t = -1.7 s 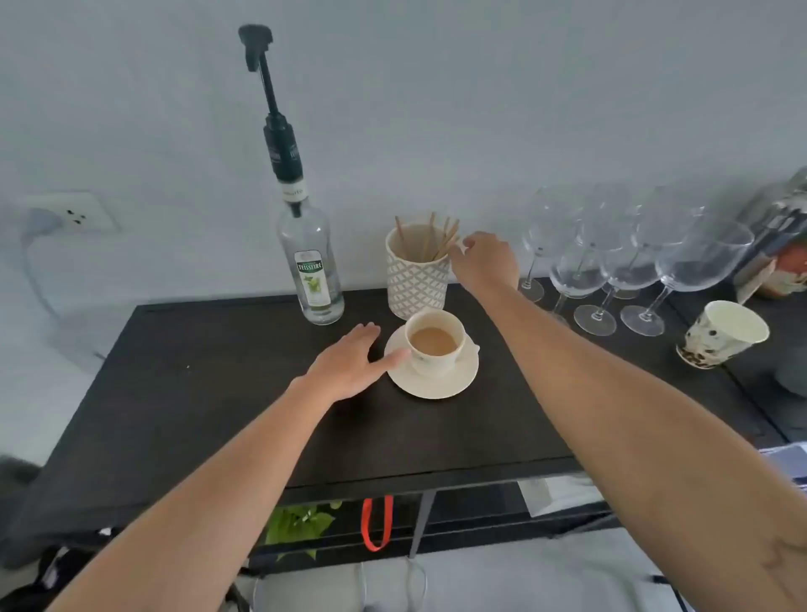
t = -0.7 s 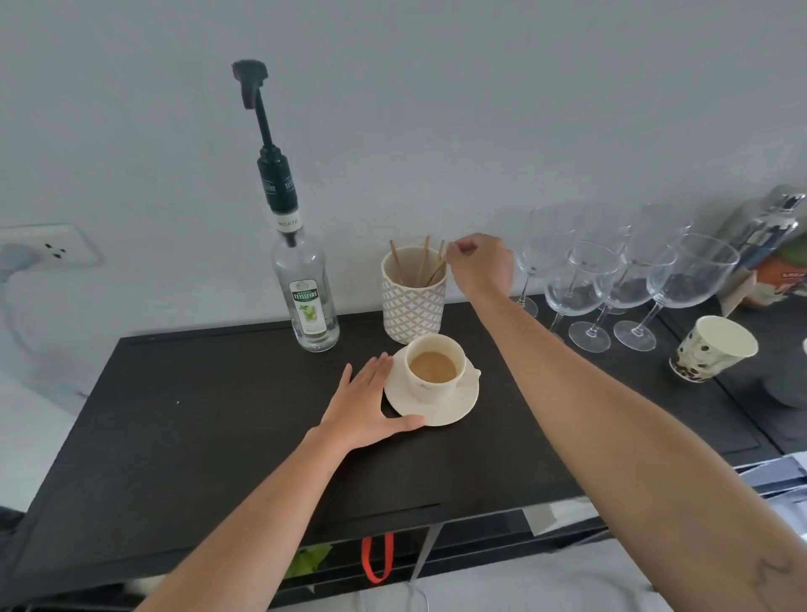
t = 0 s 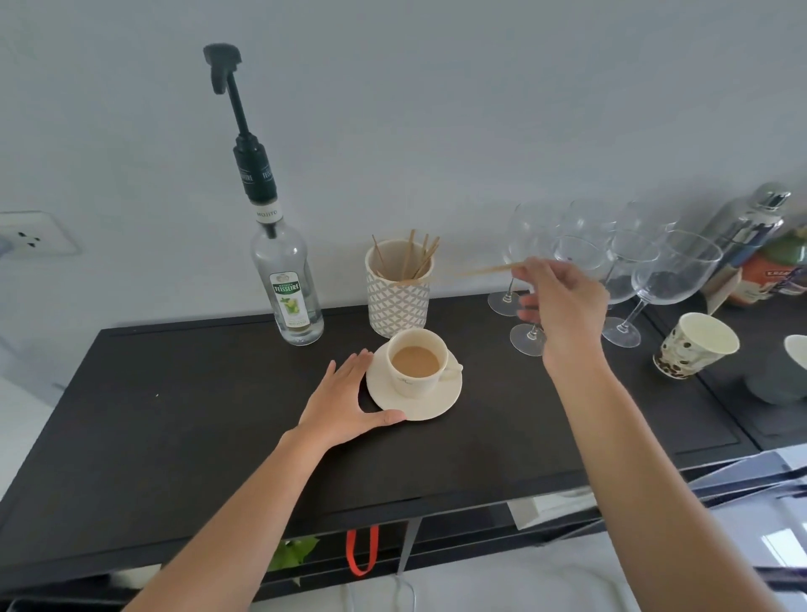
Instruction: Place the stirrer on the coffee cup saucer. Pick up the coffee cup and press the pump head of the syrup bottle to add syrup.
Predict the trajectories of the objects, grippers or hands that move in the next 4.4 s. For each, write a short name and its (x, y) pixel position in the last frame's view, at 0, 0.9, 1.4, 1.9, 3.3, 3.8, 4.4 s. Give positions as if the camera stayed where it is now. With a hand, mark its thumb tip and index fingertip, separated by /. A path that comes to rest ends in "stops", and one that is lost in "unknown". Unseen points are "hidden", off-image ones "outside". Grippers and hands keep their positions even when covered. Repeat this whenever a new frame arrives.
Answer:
wooden stirrer: (464, 274) (425, 413) (426, 402) (418, 403) (381, 414) (309, 422) (283, 414)
cream coffee cup: (416, 362) (416, 362) (416, 362) (416, 362) (375, 373) (312, 380) (301, 373)
cream saucer: (414, 380) (414, 380) (414, 380) (414, 380) (379, 390) (305, 396) (280, 389)
left hand: (406, 412)/(372, 349) (371, 420)/(347, 357) (387, 407)/(359, 353) (376, 388)/(357, 343) (337, 416)/(337, 356) (265, 428)/(272, 362) (250, 414)/(266, 352)
right hand: (533, 266)/(525, 266) (483, 390)/(482, 390) (480, 393)/(479, 391) (485, 382)/(489, 381) (425, 394)/(404, 350) (363, 403)/(345, 356) (349, 406)/(333, 356)

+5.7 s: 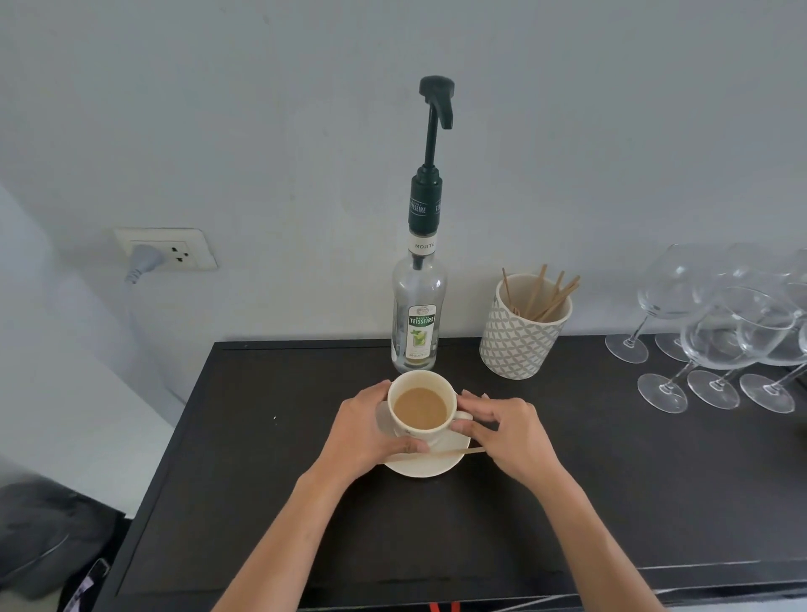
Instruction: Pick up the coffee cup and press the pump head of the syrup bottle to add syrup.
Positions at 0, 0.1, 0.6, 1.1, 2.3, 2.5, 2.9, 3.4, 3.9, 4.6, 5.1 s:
cream coffee cup: (421, 406) (424, 399) (441, 318) (448, 255) (441, 214) (438, 213) (441, 212) stops
left hand: (436, 447)/(412, 387) (435, 440)/(413, 380) (455, 367)/(427, 301) (466, 295)/(434, 236) (460, 229)/(419, 194) (459, 226)/(419, 190) (463, 229)/(423, 189) (461, 226)/(419, 187) (460, 225)/(417, 185) (462, 224)/(423, 184) (463, 227)/(422, 191)
right hand: (455, 427)/(447, 397) (456, 417)/(449, 388) (484, 335)/(474, 309) (497, 267)/(482, 241) (426, 85)/(407, 82) (428, 87)/(405, 84) (427, 90)/(405, 89) (429, 85)/(407, 85) stops

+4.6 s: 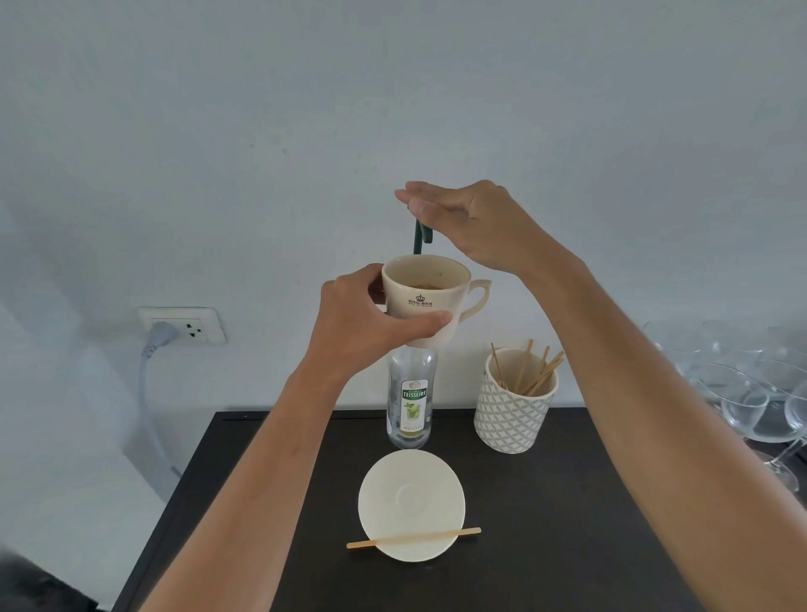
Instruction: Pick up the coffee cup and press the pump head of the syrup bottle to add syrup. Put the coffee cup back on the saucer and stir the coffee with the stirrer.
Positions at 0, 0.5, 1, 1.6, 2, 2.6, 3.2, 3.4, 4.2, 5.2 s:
cream coffee cup: (426, 300) (427, 300) (425, 299) (425, 299) (421, 301) (422, 297) (419, 298) (420, 299) (419, 388) (412, 477)
left hand: (442, 313)/(410, 277) (443, 315)/(409, 283) (440, 312)/(406, 277) (442, 313)/(409, 278) (437, 314)/(403, 280) (436, 312)/(404, 277) (436, 312)/(402, 277) (437, 316)/(403, 280) (438, 417)/(404, 361) (435, 515)/(400, 454)
right hand: (414, 204)/(395, 199) (410, 203)/(395, 198) (411, 203)/(394, 198) (411, 208)/(395, 201) (414, 204)/(396, 197) (412, 204)/(396, 198) (415, 204)/(396, 197) (415, 201)/(398, 193) (456, 346)/(444, 339) (441, 482)/(433, 458)

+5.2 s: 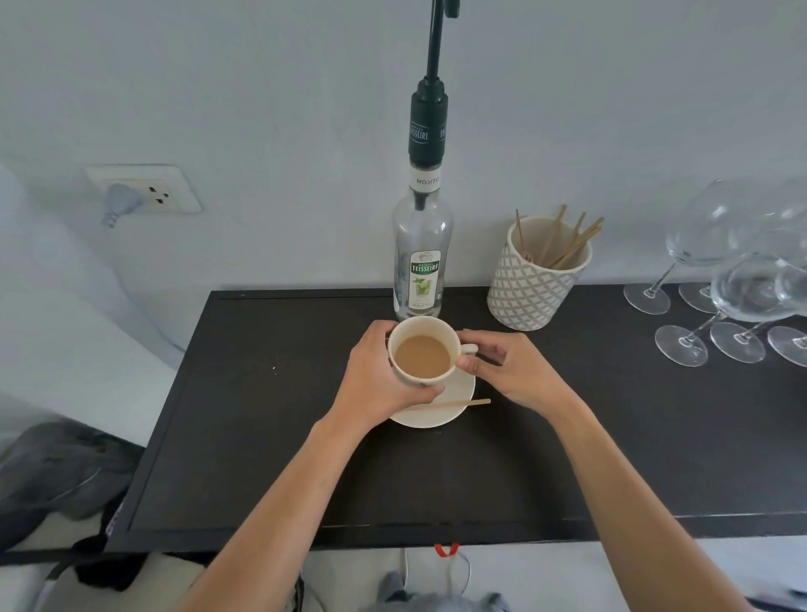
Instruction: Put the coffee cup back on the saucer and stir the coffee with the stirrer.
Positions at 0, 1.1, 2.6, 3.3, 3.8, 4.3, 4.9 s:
wooden stirrer: (429, 405) (429, 405) (424, 393) (449, 335) (460, 309) (421, 325) (423, 315)
left hand: (446, 388)/(409, 330) (433, 398)/(389, 323) (398, 392)/(380, 355) (418, 395)/(379, 317) (444, 395)/(404, 318) (441, 392)/(411, 334) (442, 389)/(413, 335)
right hand: (454, 357)/(445, 335) (455, 356)/(448, 329) (488, 396)/(494, 399) (499, 291)/(501, 290) (503, 279)/(503, 280) (425, 311)/(427, 306) (432, 296)/(435, 297)

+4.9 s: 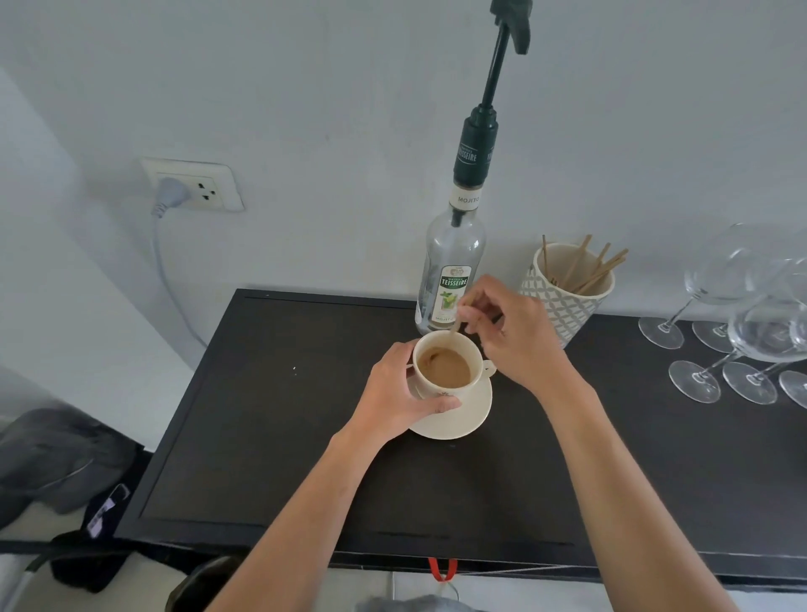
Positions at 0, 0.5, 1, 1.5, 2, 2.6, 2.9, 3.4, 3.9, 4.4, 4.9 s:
wooden stirrer: (456, 324) (468, 326) (450, 341) (447, 333) (470, 323) (462, 324) (460, 328) (445, 336) (459, 325) (446, 343) (464, 321)
right hand: (461, 309)/(464, 310) (469, 311)/(467, 312) (452, 319)/(452, 322) (458, 307)/(460, 311) (479, 302)/(477, 306) (471, 301)/(468, 306) (469, 306)/(463, 314) (461, 311)/(459, 317) (464, 308)/(459, 312) (454, 319)/(452, 323) (467, 302)/(461, 309)

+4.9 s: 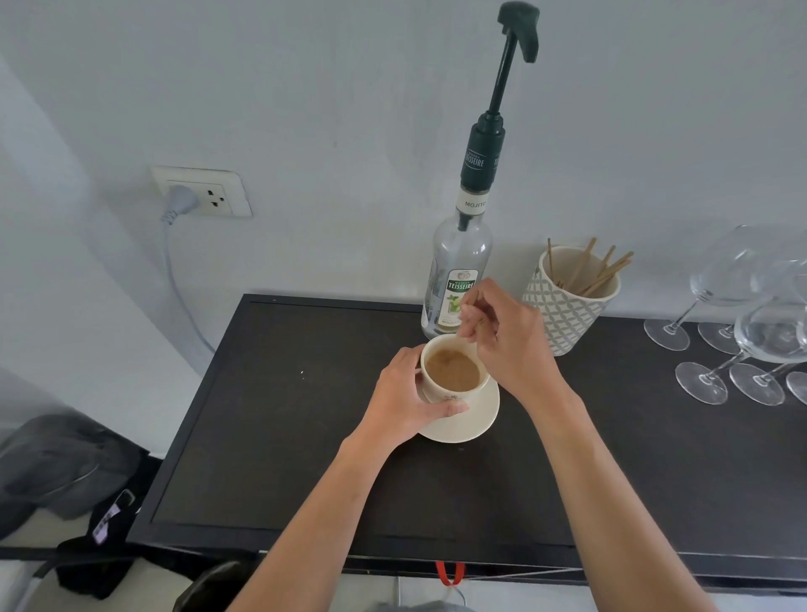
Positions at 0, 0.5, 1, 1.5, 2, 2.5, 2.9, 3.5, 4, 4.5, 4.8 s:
wooden stirrer: (473, 324) (467, 345) (456, 333) (465, 346) (467, 327) (452, 343) (452, 333) (455, 333) (481, 324) (480, 331) (506, 330)
right hand: (474, 306)/(469, 313) (472, 314)/(470, 318) (472, 310)/(468, 316) (472, 320)/(469, 325) (478, 307)/(472, 314) (463, 321)/(460, 326) (470, 311)/(467, 317) (471, 313)/(467, 318) (496, 294)/(491, 300) (499, 301)/(493, 308) (531, 301)/(525, 307)

